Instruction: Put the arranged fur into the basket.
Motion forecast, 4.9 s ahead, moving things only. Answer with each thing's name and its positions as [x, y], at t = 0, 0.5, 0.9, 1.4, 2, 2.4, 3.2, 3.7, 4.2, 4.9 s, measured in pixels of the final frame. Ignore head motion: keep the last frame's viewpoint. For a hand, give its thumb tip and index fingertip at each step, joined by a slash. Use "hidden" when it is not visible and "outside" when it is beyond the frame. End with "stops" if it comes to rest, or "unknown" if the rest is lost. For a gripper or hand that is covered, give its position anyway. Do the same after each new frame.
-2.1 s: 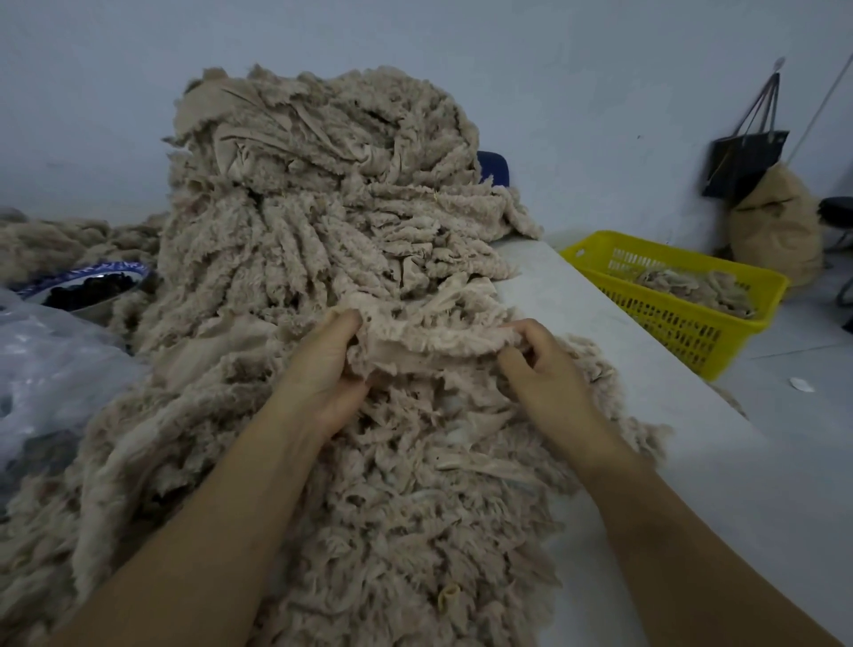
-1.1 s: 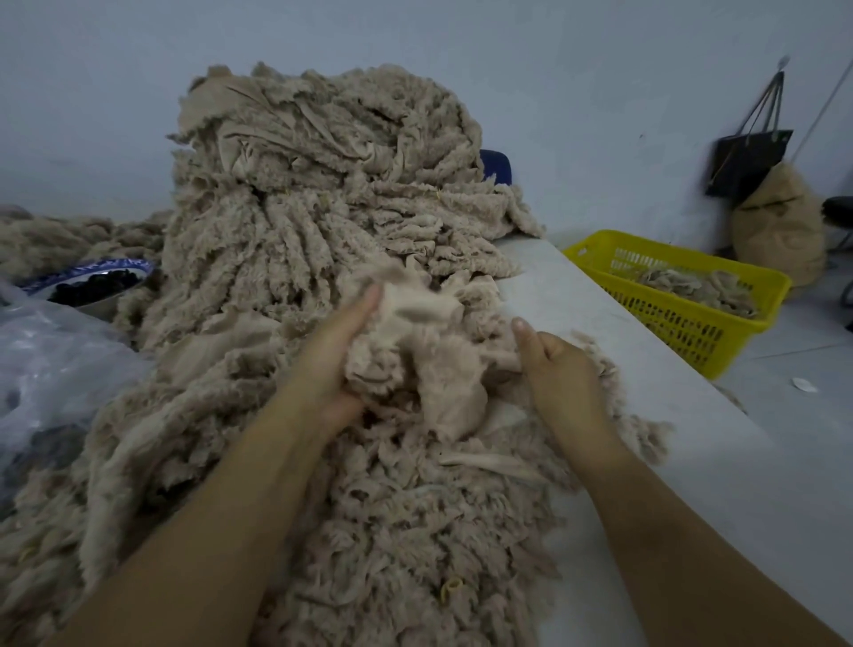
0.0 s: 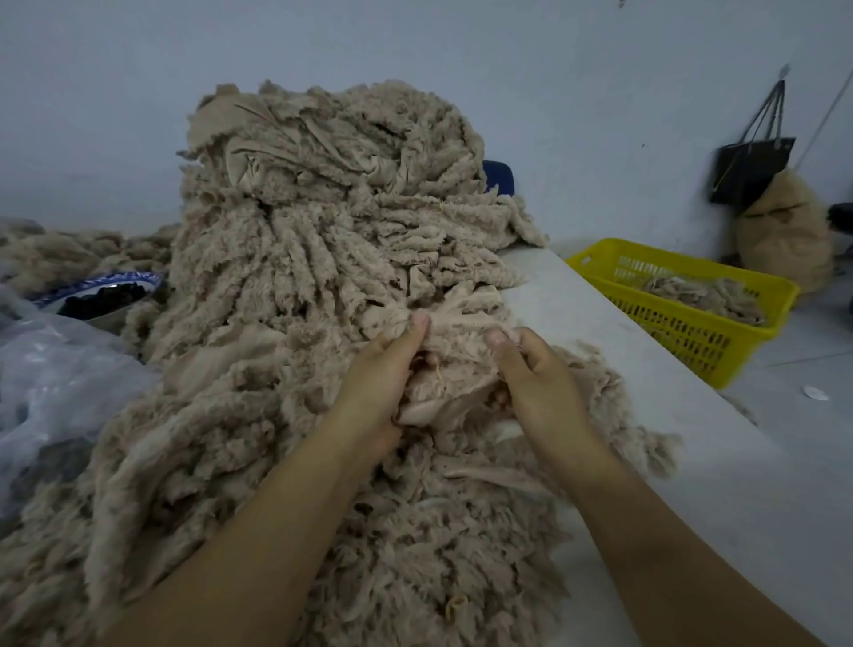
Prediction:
beige fur piece: [453, 367] [484, 349] [464, 374] [459, 362] [493, 348] [505, 374] [495, 432] [478, 405] [427, 350] [477, 345]
left hand: [429, 311]/[447, 340] [490, 365]/[474, 385] [464, 322]/[464, 355] [428, 307]/[444, 313] [483, 339]/[469, 364] [437, 333]/[462, 334] [506, 388]/[506, 414] [451, 358]/[459, 360] [412, 341]/[412, 346] [450, 335]/[461, 337]
right hand: [491, 326]/[486, 359] [537, 309]/[516, 330] [508, 316]/[478, 332] [479, 331]/[471, 330] [504, 329]/[491, 316] [530, 338]/[528, 343] [489, 345]/[469, 353] [526, 321]/[518, 355] [471, 345]/[445, 375] [508, 331]/[489, 331]

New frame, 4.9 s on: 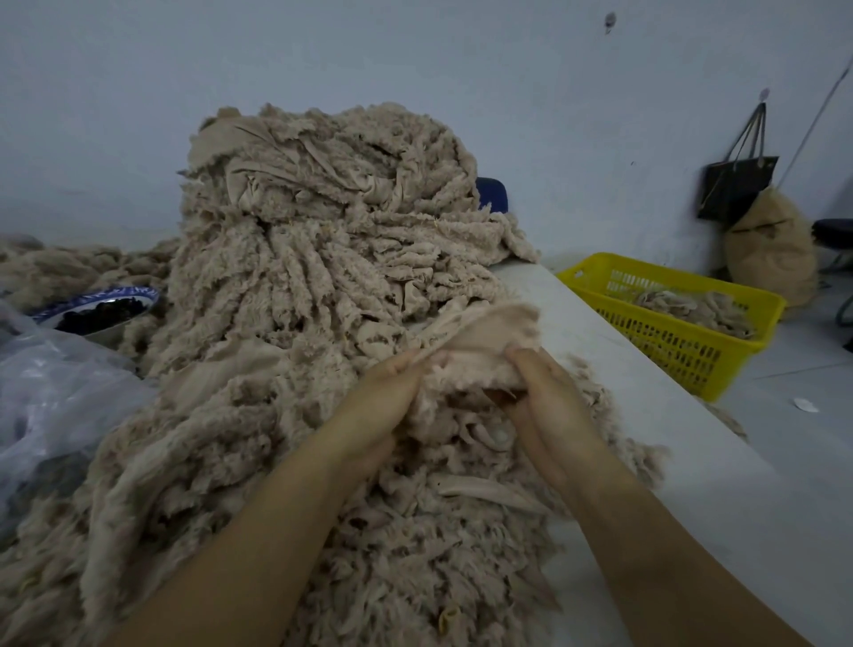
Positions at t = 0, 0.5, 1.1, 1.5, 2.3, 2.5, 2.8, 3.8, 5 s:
beige fur piece: [469, 360] [404, 361] [452, 385] [375, 352] [454, 370] [453, 370] [463, 362] [679, 318] hidden
left hand: [443, 350]/[454, 352] [335, 306]/[380, 294] [425, 337]/[439, 353] [333, 306]/[359, 314] [441, 353]/[452, 369] [440, 341]/[449, 353] [428, 329]/[439, 353] [418, 336]/[430, 350] [495, 408]/[469, 443]
right hand: [500, 346]/[481, 346] [460, 374]/[465, 400] [508, 329]/[490, 366] [524, 325]/[494, 371] [489, 371]/[483, 374] [478, 365]/[464, 372] [515, 344]/[492, 371] [625, 309]/[570, 317] [514, 331]/[517, 383]

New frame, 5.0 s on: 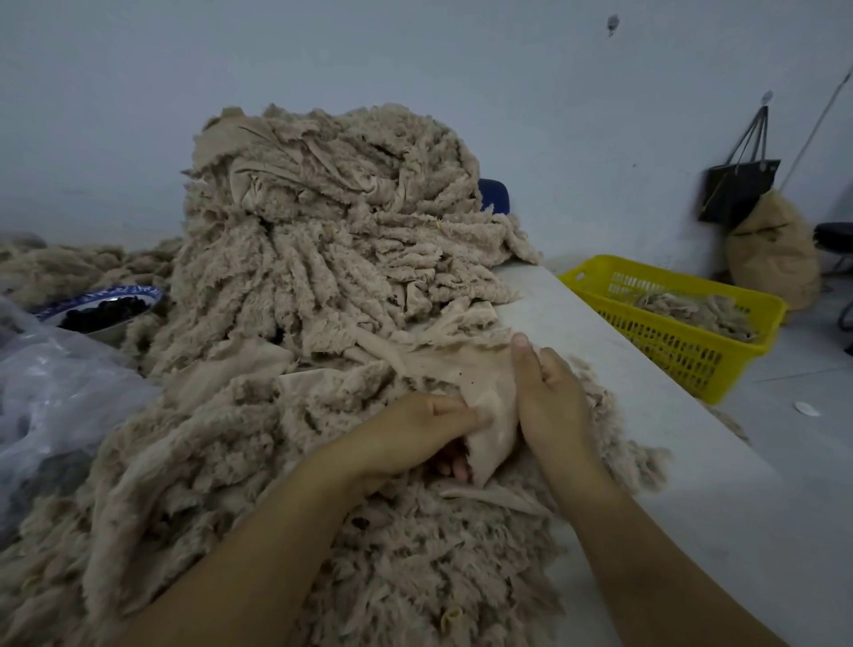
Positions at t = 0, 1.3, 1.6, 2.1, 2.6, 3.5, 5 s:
small beige fur scrap: [482, 400] [452, 397] [422, 373] [426, 398] [501, 395] [438, 419] [480, 421]
left hand: [498, 409]/[472, 444] [326, 312]/[387, 324] [397, 329]/[439, 338] [411, 341]/[438, 355] [282, 329]/[344, 340] [383, 321]/[441, 342] [479, 390]/[476, 399]
right hand: [517, 332]/[520, 385] [536, 347]/[524, 377] [450, 361]/[455, 343] [448, 373]/[461, 425] [531, 330]/[502, 329] [453, 368]/[435, 375] [480, 351]/[469, 362]

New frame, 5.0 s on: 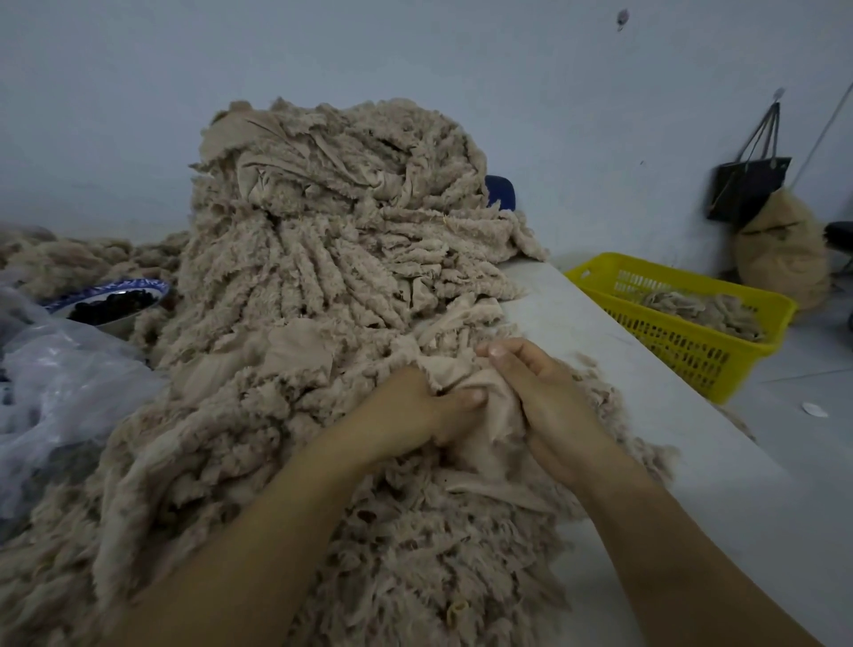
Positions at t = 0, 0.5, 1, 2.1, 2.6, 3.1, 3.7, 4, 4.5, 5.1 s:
small beige fur scrap: [486, 416] [458, 425] [697, 365] hidden hidden hidden hidden hidden hidden hidden
ragged beige fur piece with smooth backing: hidden hidden hidden [474, 370] [466, 378] [443, 377] [414, 365] [397, 377] [469, 391] [452, 408]
left hand: [486, 385]/[482, 394] [475, 355]/[481, 404] [510, 430]/[489, 471] [411, 335]/[417, 367] [432, 348]/[440, 358] [427, 347]/[451, 360] [330, 316]/[353, 309] [346, 305]/[374, 316] [443, 336]/[454, 393] [427, 359]/[432, 366]
right hand: [488, 346]/[476, 357] [452, 392]/[449, 390] [524, 372]/[519, 354] [530, 345]/[511, 375] [465, 390]/[496, 413] [447, 402]/[439, 340] [498, 353]/[515, 391] [498, 360]/[520, 397] [507, 361]/[511, 383] [497, 366]/[519, 396]

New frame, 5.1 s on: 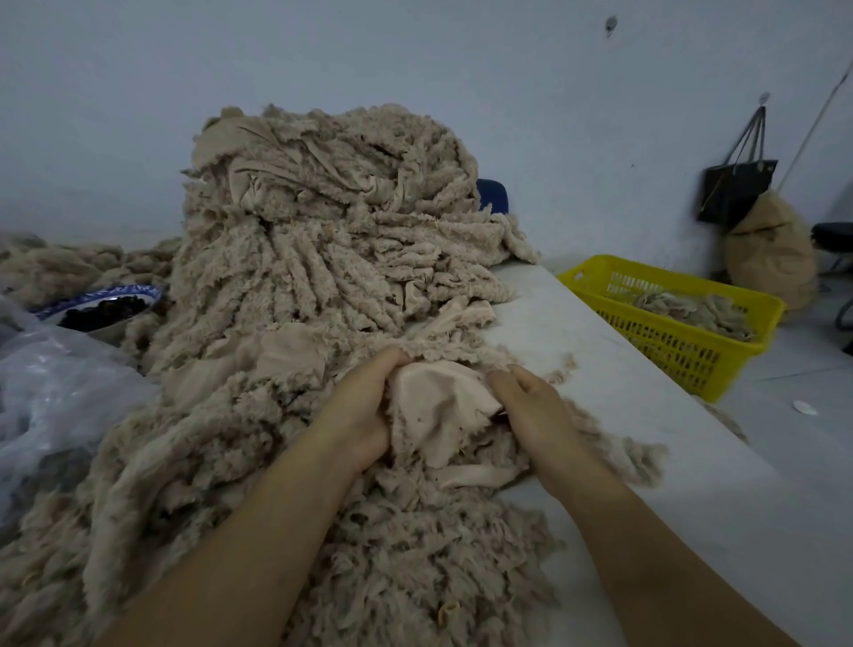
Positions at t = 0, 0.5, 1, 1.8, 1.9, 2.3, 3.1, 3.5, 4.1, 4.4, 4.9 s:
ragged beige fur piece with smooth backing: [444, 411] [419, 404] [438, 421] [444, 408] [444, 415] [466, 438] [428, 416] [446, 458] [445, 429] [425, 410] [434, 424]
left hand: [419, 363]/[424, 369] [399, 338]/[417, 356] [437, 334]/[455, 366] [419, 330]/[444, 351] [431, 331]/[448, 359] [505, 406]/[502, 411] [414, 330]/[423, 373] [484, 381]/[496, 406] [465, 356]/[468, 386] [430, 325]/[450, 361] [469, 359]/[472, 380]
right hand: [488, 369]/[511, 398] [444, 408]/[487, 424] [459, 358]/[445, 361] [501, 335]/[454, 349] [474, 344]/[434, 361] [476, 368]/[471, 340] [517, 339]/[508, 397] [454, 362]/[430, 383] [515, 360]/[494, 376] [474, 345]/[440, 361] [468, 352]/[464, 370]

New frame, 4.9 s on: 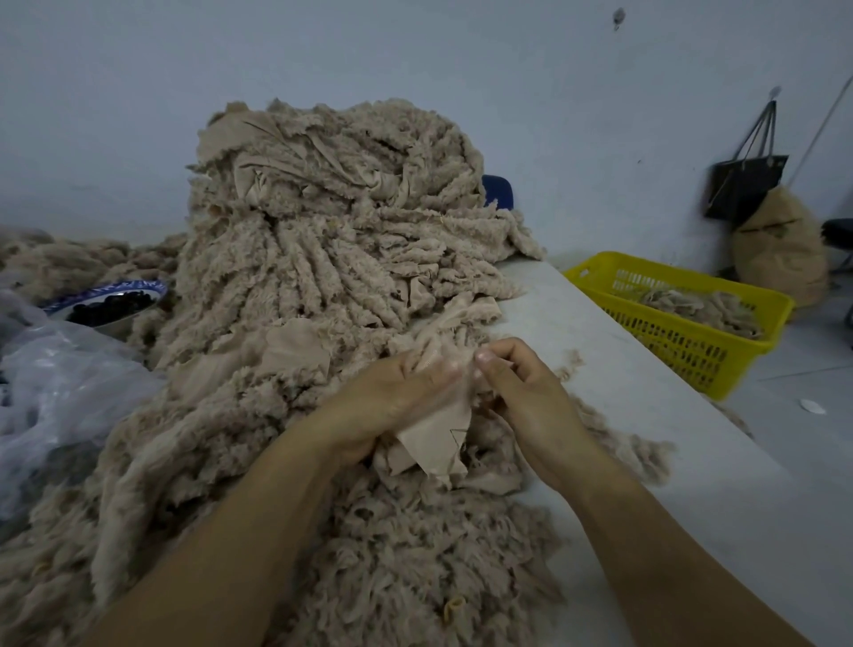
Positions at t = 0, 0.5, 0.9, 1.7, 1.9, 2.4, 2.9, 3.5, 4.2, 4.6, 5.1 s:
ragged beige fur piece with smooth backing: [440, 420] [452, 420] [401, 372] [455, 383] [435, 376] [446, 383] [456, 410] [452, 397] [458, 399] [461, 408] [383, 363]
left hand: [476, 355]/[478, 376] [496, 404]/[474, 438] [383, 290]/[412, 302] [486, 364]/[478, 377] [434, 329]/[446, 350] [389, 296]/[428, 317] [484, 350]/[465, 358] [442, 330]/[469, 343] [440, 364]/[453, 356] [472, 355]/[473, 374] [344, 284]/[372, 311]
right hand: [474, 348]/[470, 366] [495, 357]/[500, 376] [474, 350]/[473, 334] [484, 351]/[504, 384] [467, 380]/[480, 387] [503, 344]/[496, 335] [485, 338]/[477, 374] [494, 372]/[525, 387] [502, 353]/[485, 346] [499, 350]/[483, 350] [510, 369]/[515, 362]

